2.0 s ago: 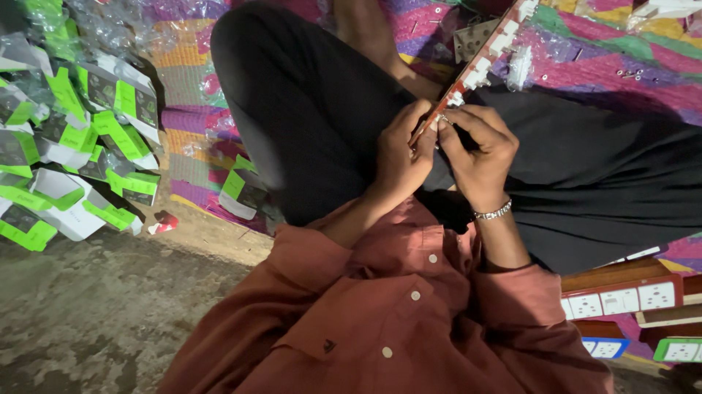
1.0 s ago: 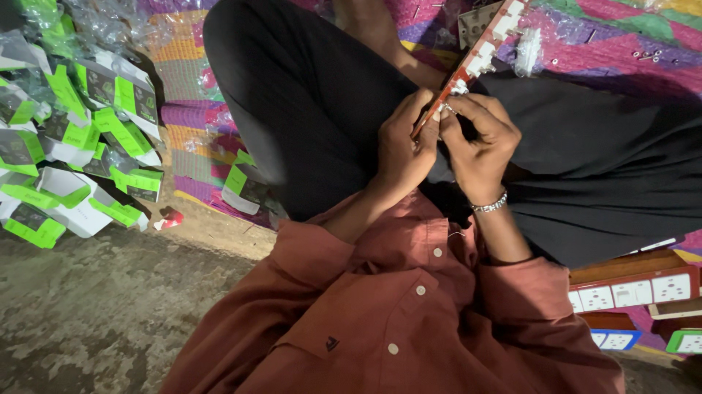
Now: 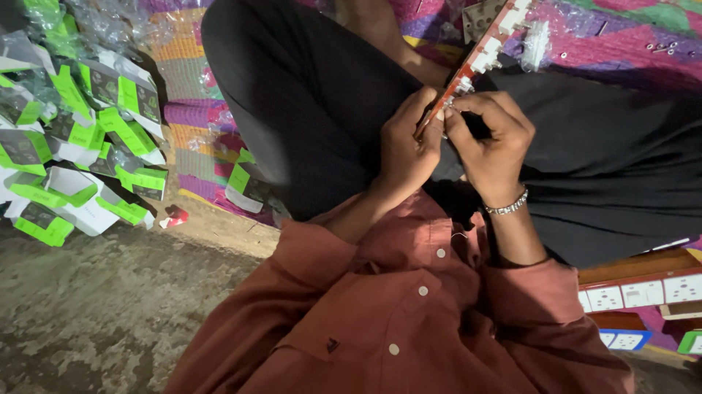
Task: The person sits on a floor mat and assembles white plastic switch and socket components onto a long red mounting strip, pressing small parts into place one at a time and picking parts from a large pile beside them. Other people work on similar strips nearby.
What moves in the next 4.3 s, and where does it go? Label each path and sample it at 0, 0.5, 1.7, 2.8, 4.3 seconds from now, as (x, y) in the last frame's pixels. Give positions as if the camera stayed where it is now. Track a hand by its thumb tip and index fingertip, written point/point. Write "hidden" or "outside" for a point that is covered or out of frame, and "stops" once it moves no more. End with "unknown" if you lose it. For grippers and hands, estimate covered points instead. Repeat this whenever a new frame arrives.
long red switchboard plate with white switches and sockets: (477, 57) (476, 60) (472, 56) (472, 58) (445, 15)
left hand: (436, 110)/(440, 104) (436, 111)/(443, 100) (436, 111)/(441, 96) (431, 115)/(440, 99) (405, 86)/(408, 73)
right hand: (452, 110)/(457, 101) (453, 113)/(458, 105) (452, 112)/(456, 105) (448, 111)/(455, 109) (573, 148)/(594, 137)

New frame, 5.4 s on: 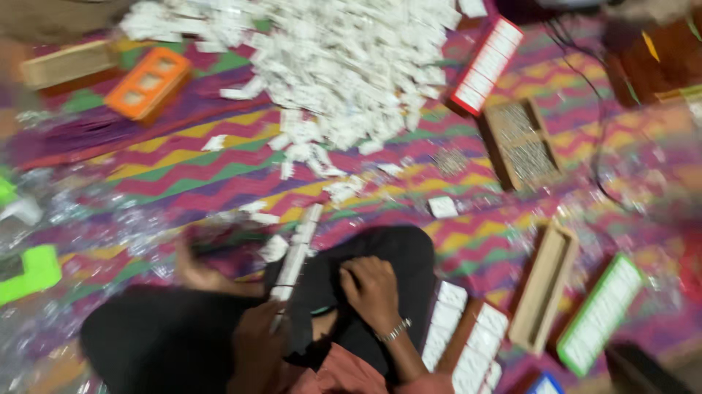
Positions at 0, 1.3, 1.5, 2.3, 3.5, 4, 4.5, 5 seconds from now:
long red switchboard plate with white switches and sockets: (294, 263) (289, 248) (283, 247) (279, 250) (273, 252) (272, 251) (268, 257) (275, 246)
left hand: (282, 316)/(279, 300) (285, 295)/(278, 284) (279, 294)/(274, 283) (281, 294)/(274, 285) (281, 292)/(272, 285) (281, 295)/(274, 285) (280, 293)/(273, 286) (294, 285)/(277, 255)
right hand: (343, 272)/(345, 269) (290, 273)/(296, 267) (282, 288)/(290, 275) (276, 288)/(278, 283) (275, 287)/(275, 284) (273, 288)/(273, 282) (273, 291)/(270, 287) (281, 277)/(281, 275)

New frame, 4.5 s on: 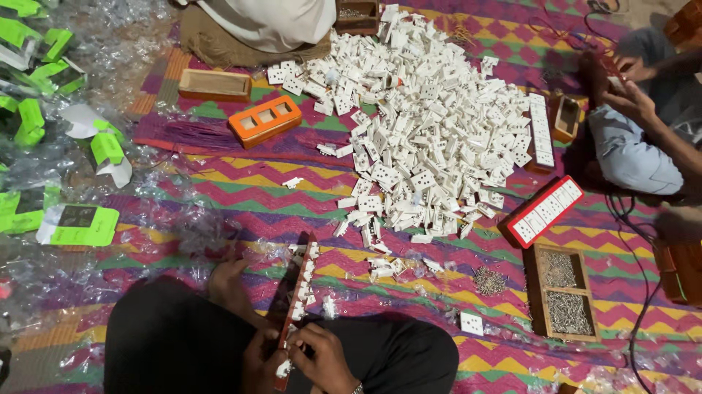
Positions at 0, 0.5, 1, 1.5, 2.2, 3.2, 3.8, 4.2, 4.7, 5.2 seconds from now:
long red switchboard plate with white switches and sockets: (295, 310) (306, 302) (397, 277) (557, 195) (585, 204) (627, 201) (623, 203) (557, 203) (339, 296) (322, 359)
left hand: (287, 351)/(283, 340) (304, 348)/(298, 310) (270, 321)/(267, 304) (172, 337)/(151, 317) (168, 340)/(146, 318) (169, 344)/(147, 321) (170, 345)/(147, 320) (169, 345)/(149, 322) (297, 306)/(291, 271) (324, 354)/(318, 341)
right hand: (292, 349)/(291, 343) (304, 338)/(306, 335) (432, 277)/(424, 268) (597, 185)/(582, 191) (630, 189)/(627, 197) (668, 183)/(663, 194) (673, 177)/(666, 188) (588, 185)/(585, 198) (422, 268)/(398, 259) (378, 333)/(368, 338)

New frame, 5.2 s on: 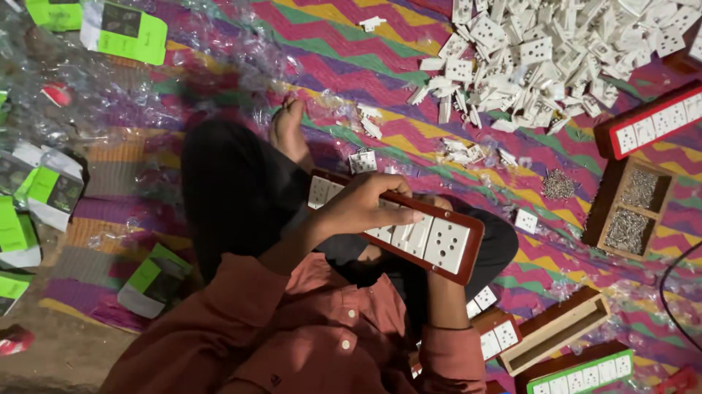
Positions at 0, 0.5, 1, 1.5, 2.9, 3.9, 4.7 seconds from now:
long red switchboard plate with white switches and sockets: (392, 222) (384, 235) (356, 210) (358, 202) (413, 170) (377, 193) (359, 220)
left hand: (415, 220)/(404, 207) (393, 231)/(396, 216) (355, 235)/(361, 204) (373, 227)/(365, 196) (427, 182)/(423, 160) (392, 175)/(397, 171) (362, 179)/(370, 178)
right hand: (442, 210)/(430, 212) (409, 228)/(405, 233) (370, 218)/(368, 218) (370, 209)/(366, 209) (423, 177)/(416, 177) (404, 183)/(402, 183) (390, 192)/(391, 195)

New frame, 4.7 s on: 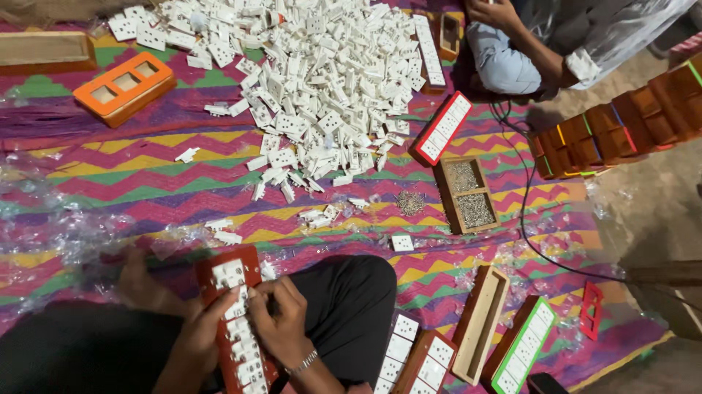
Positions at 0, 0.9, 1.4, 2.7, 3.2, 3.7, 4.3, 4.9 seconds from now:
long red switchboard plate with white switches and sockets: (240, 334) (253, 323) (255, 322) (253, 315) (250, 314) (254, 314) stops
left hand: (229, 292)/(240, 286) (260, 297)/(262, 286) (260, 289)/(264, 284) (257, 281)/(265, 280) (255, 283)/(265, 281) (255, 285)/(262, 284) (254, 286)/(265, 287) (258, 288)/(268, 284)
right hand: (253, 291)/(257, 294) (263, 284)/(270, 291) (262, 282)/(269, 289) (262, 287)/(265, 273) (259, 289)/(262, 277) stops

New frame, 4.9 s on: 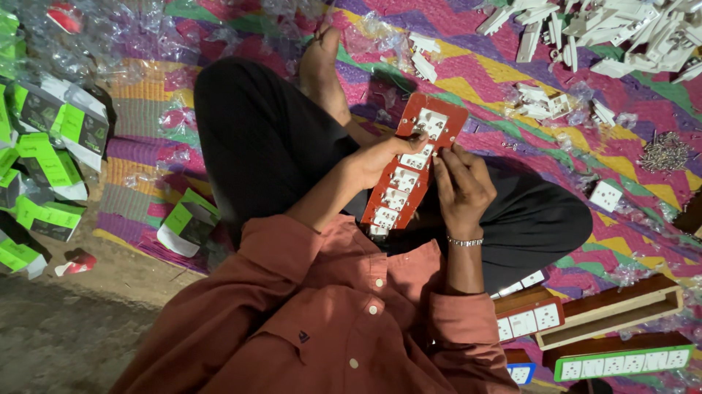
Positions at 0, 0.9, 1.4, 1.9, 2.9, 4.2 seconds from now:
long red switchboard plate with white switches and sockets: (409, 170) (410, 170) (415, 173) (413, 170) (416, 169) (424, 159)
left hand: (421, 143)/(430, 143) (421, 145)/(432, 144) (428, 151)/(435, 151) (426, 147)/(434, 146) (439, 144)/(446, 144) (449, 145)/(455, 145)
right hand: (438, 159)/(447, 149) (437, 161)/(444, 151) (449, 155)/(453, 148) (442, 163)/(450, 155) (443, 161)/(447, 155) (466, 157)/(453, 148)

